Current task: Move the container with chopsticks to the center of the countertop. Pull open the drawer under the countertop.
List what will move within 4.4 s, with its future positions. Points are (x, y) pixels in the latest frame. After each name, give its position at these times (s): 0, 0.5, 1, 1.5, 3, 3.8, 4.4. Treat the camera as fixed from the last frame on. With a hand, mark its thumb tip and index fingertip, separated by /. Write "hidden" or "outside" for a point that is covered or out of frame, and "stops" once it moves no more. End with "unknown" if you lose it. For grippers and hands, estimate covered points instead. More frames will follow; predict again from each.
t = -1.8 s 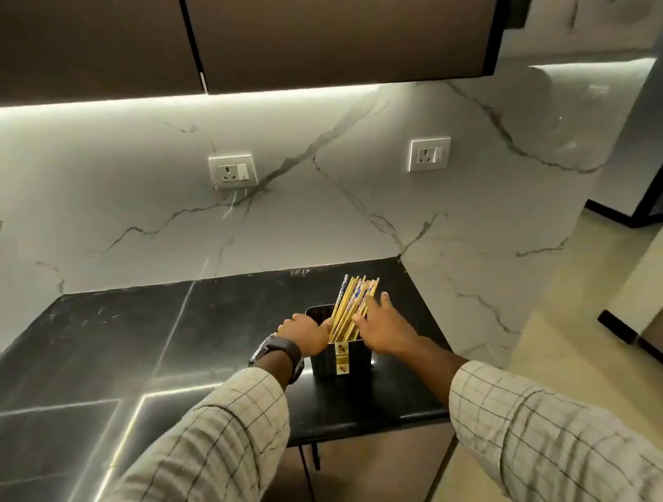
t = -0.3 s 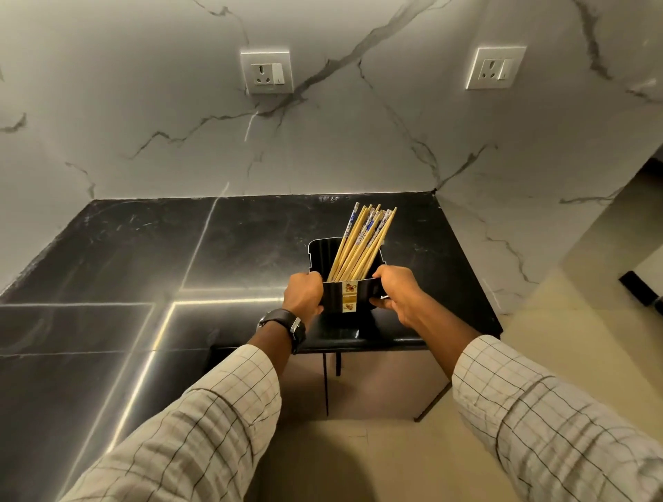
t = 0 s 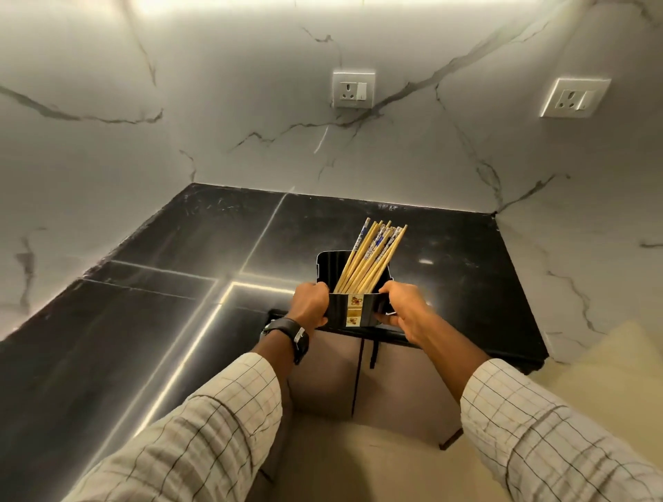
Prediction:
black plastic container: (353, 294) (240, 385) outside hidden hidden hidden hidden
left hand: (323, 292)/(329, 296) (185, 406)/(201, 412) outside unknown
right hand: (384, 290)/(377, 290) (275, 364)/(269, 369) outside unknown

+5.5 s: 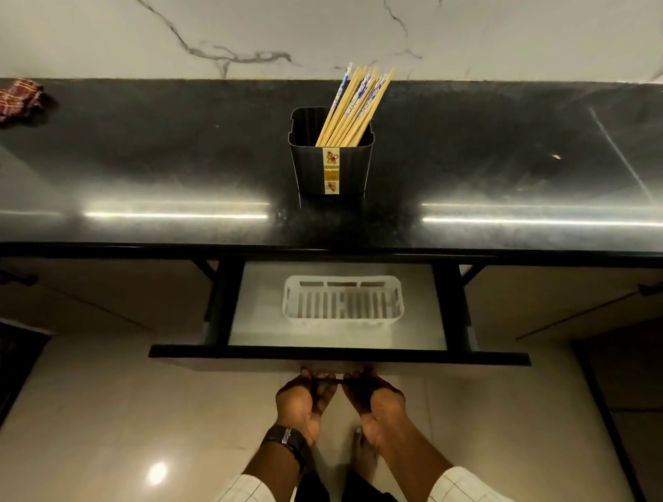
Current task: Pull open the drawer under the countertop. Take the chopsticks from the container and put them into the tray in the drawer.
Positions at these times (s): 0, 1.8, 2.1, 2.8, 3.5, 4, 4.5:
drawer with black handle: (339, 355) hidden (331, 380) stops
bunch of blue-patterned wooden chopsticks: hidden hidden hidden hidden (360, 99) (366, 79) outside

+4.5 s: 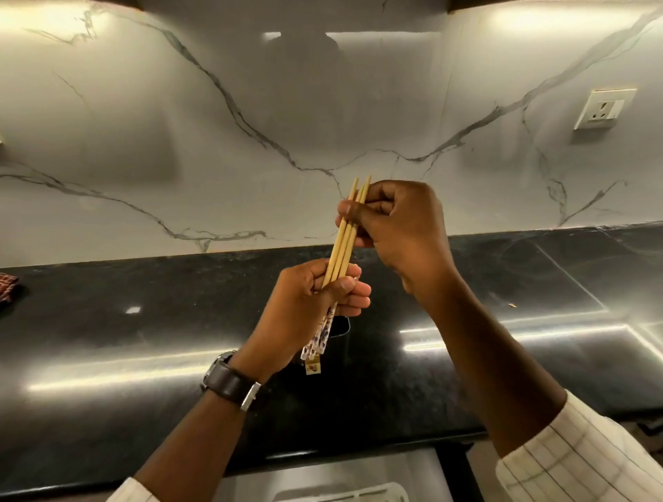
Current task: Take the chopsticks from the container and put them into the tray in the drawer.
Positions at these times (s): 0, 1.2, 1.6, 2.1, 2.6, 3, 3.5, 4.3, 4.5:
bunch of blue-patterned wooden chopsticks: (337, 269) (293, 494) outside outside outside outside stops
bunch of blue-patterned wooden chopsticks: hidden hidden hidden hidden hidden hidden (337, 308) (340, 291) (336, 284)
left hand: (344, 279)/(355, 273) (296, 487)/(307, 475) outside outside outside (278, 410)/(306, 421) (306, 300)/(319, 291) (321, 305)/(320, 288) (332, 301)/(329, 282)
right hand: (344, 206)/(347, 206) outside outside outside outside (361, 379)/(358, 378) (339, 286)/(343, 287) (341, 270)/(345, 273) (336, 258)/(341, 252)

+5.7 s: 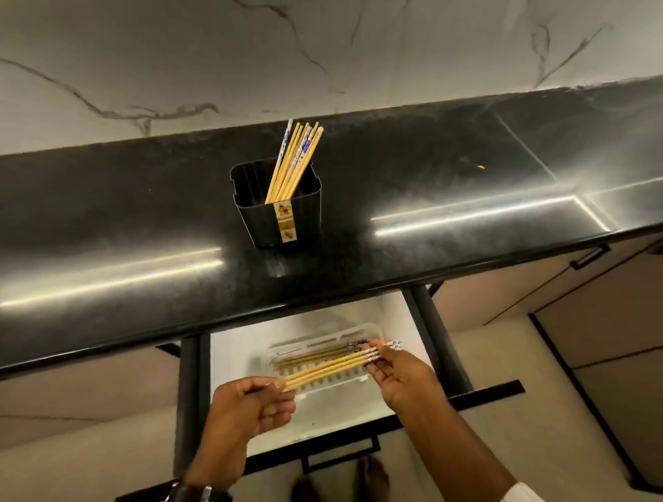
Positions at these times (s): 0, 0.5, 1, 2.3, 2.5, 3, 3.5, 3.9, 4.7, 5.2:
bunch of blue-patterned wooden chopsticks: (337, 365) (315, 370) (324, 356) hidden hidden hidden hidden hidden hidden hidden
bunch of blue-patterned wooden chopsticks: hidden hidden hidden (305, 161) (307, 162) (306, 160) (297, 109) (310, 137) (333, 198) (294, 237)
left hand: (280, 385)/(284, 387) (299, 369)/(297, 371) (298, 364)/(299, 361) (263, 163)/(275, 154) (260, 164)/(274, 154) (266, 165)/(276, 156) (287, 134)/(277, 108) (310, 133)/(321, 129) (290, 214)/(308, 206) (275, 222)/(288, 212)
right hand: (370, 349)/(366, 347) (352, 354)/(354, 357) (368, 348)/(365, 346) (308, 138)/(310, 145) (316, 138)/(317, 152) (321, 125)/(322, 145) (303, 61)/(305, 58) (302, 75)/(302, 69) (387, 189)/(398, 180) (347, 278)/(344, 268)

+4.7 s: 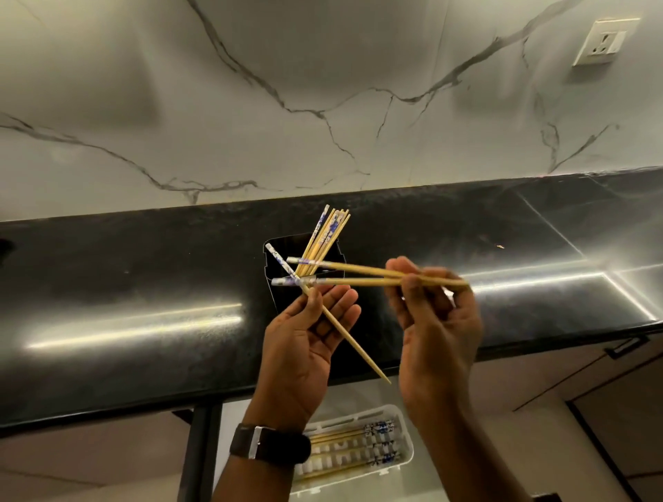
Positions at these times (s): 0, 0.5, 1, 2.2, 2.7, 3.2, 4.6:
bunch of blue-patterned wooden chopsticks: (357, 285) (318, 317) (343, 349) (363, 346) (327, 440) (333, 448) hidden
left hand: (316, 295)/(333, 288) (301, 302)/(314, 292) (343, 336)/(356, 331) (344, 375)/(350, 384) (310, 434)/(314, 435) (317, 447)/(315, 454) (268, 248)/(287, 247)
right hand: (408, 283)/(418, 274) (367, 364)/(364, 351) (369, 328)/(375, 307) (382, 319)/(379, 314) (366, 437)/(369, 438) (367, 440)/(367, 434) (344, 237)/(353, 232)

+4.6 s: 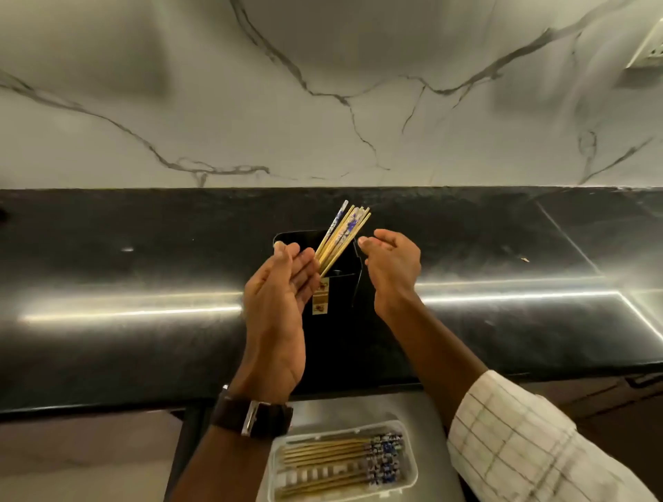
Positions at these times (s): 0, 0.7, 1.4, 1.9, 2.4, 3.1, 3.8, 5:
bunch of blue-patterned wooden chopsticks: hidden (343, 243) (359, 202) (374, 242) (388, 274) (327, 350) (359, 383) (355, 425)
left hand: (282, 247)/(302, 246) (293, 231)/(312, 236) (335, 232)/(325, 207) (367, 260)/(382, 259) (331, 308)/(349, 303) (324, 322)/(342, 319) (356, 387)/(371, 395) (306, 440)/(298, 452)
right hand: (363, 238)/(373, 232) (354, 212)/(356, 224) (374, 151)/(371, 158) (385, 198)/(380, 197) (430, 262)/(436, 258) (375, 350)/(381, 325) (373, 316)/(368, 313) (395, 409)/(394, 407)

